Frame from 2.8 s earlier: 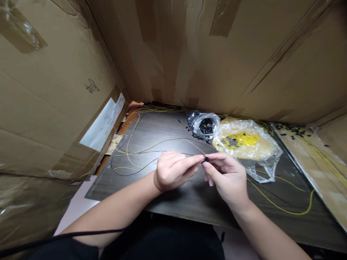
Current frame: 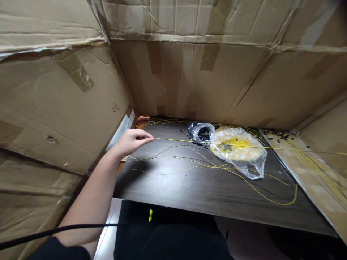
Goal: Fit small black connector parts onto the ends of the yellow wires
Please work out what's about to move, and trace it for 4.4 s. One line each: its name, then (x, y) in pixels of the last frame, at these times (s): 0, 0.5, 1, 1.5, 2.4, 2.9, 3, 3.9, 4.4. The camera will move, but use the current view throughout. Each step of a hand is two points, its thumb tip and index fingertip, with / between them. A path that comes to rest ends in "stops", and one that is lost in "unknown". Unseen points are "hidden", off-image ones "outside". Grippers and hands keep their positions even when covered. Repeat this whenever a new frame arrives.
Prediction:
thin yellow wire: (217, 144) (229, 154) (220, 167) (205, 165) (201, 160) (201, 160) (201, 160) (200, 162) (198, 165)
left hand: (154, 140)/(152, 140) (149, 144)/(148, 144) (177, 141)/(180, 133) (206, 155)/(206, 151) (198, 160)/(201, 156) (199, 161)/(201, 159) (199, 160)/(201, 158) (198, 158)/(200, 156) (195, 159)/(199, 156)

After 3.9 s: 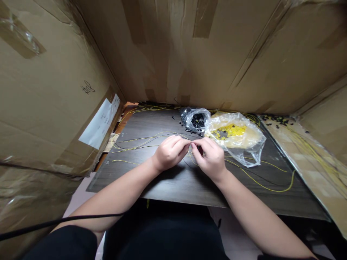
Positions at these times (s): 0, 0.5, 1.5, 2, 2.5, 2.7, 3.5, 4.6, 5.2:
thin yellow wire: (190, 152) (186, 155) (191, 156) (189, 156) (190, 154) (191, 155) (191, 152) (190, 159) (192, 159)
small black connector: hidden hidden hidden hidden hidden hidden (197, 144) (188, 142) (192, 146)
right hand: (194, 147)/(191, 146) (190, 159)/(182, 149) (196, 151)/(194, 150) (193, 154)/(190, 146) (195, 151)/(189, 145) (195, 149)/(192, 151) (196, 148)/(195, 143) (192, 149)/(189, 143) (194, 150)/(196, 148)

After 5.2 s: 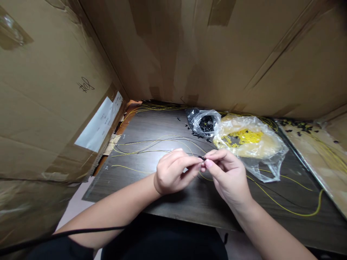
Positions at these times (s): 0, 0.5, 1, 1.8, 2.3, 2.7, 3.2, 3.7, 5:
small black connector: (203, 158) (207, 160) (205, 161) (202, 167) (203, 166) (208, 162) hidden hidden hidden
left hand: (200, 165)/(203, 162) (199, 166)/(202, 164) (199, 169)/(202, 165) (199, 170)/(202, 166) (199, 168)/(203, 165) (202, 165)/(205, 162) (199, 159)/(202, 156) (194, 154)/(195, 153) (204, 171)/(200, 174)
right hand: (205, 163)/(208, 161) (211, 164)/(214, 164) (203, 168)/(202, 159) (201, 175)/(201, 161) (202, 176)/(203, 166) (213, 163)/(202, 161) (205, 157)/(203, 160) (198, 153)/(198, 153) (206, 171)/(204, 164)

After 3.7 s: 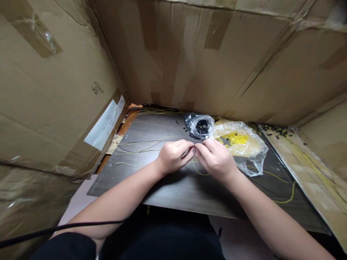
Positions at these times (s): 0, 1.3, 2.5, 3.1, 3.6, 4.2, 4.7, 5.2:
left hand: (194, 150)/(194, 150) (202, 162)/(199, 165) (201, 162)/(200, 163) (200, 160)/(199, 162) (199, 162)/(201, 160) (200, 159)/(201, 159) (199, 160)/(201, 159) (199, 161)/(200, 161)
right hand: (196, 149)/(196, 150) (203, 163)/(202, 157) (204, 163)/(202, 163) (203, 163)/(204, 156) (206, 158)/(204, 161) (212, 159)/(209, 159) (204, 160)/(203, 159) (209, 152)/(208, 163)

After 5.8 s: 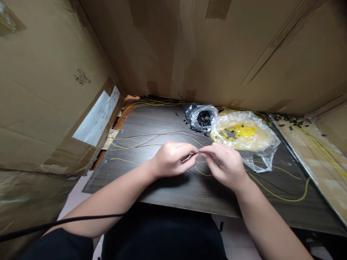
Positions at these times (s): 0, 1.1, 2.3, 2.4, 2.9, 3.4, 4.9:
left hand: (197, 156)/(199, 155) (198, 161)/(200, 160) (196, 155)/(198, 155) (196, 156)/(199, 155) (196, 156)/(197, 156) (195, 156)/(204, 149) (195, 151)/(196, 150)
right hand: (203, 157)/(200, 154) (207, 153)/(213, 169) (203, 155)/(202, 149) (203, 155)/(201, 150) (203, 155)/(202, 153) (204, 153)/(202, 155) (201, 152)/(199, 150)

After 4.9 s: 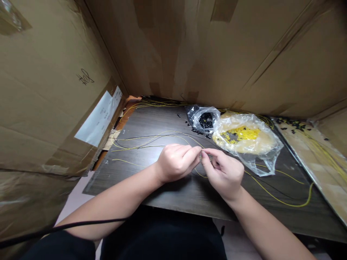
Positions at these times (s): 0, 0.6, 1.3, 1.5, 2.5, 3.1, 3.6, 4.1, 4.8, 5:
left hand: (199, 154)/(200, 152) (199, 156)/(201, 152) (199, 154)/(200, 151) (198, 155)/(200, 153) (196, 152)/(199, 151) (203, 161)/(205, 153) (203, 153)/(205, 154) (203, 149)/(202, 151) (203, 151)/(204, 155) (204, 152)/(204, 155)
right hand: (204, 155)/(202, 153) (206, 155)/(203, 150) (203, 163)/(200, 152) (204, 168)/(197, 154) (207, 151)/(207, 148) (205, 156)/(204, 158) (206, 154)/(205, 157) (207, 152)/(208, 144) (208, 156)/(208, 149) (207, 156)/(207, 150)

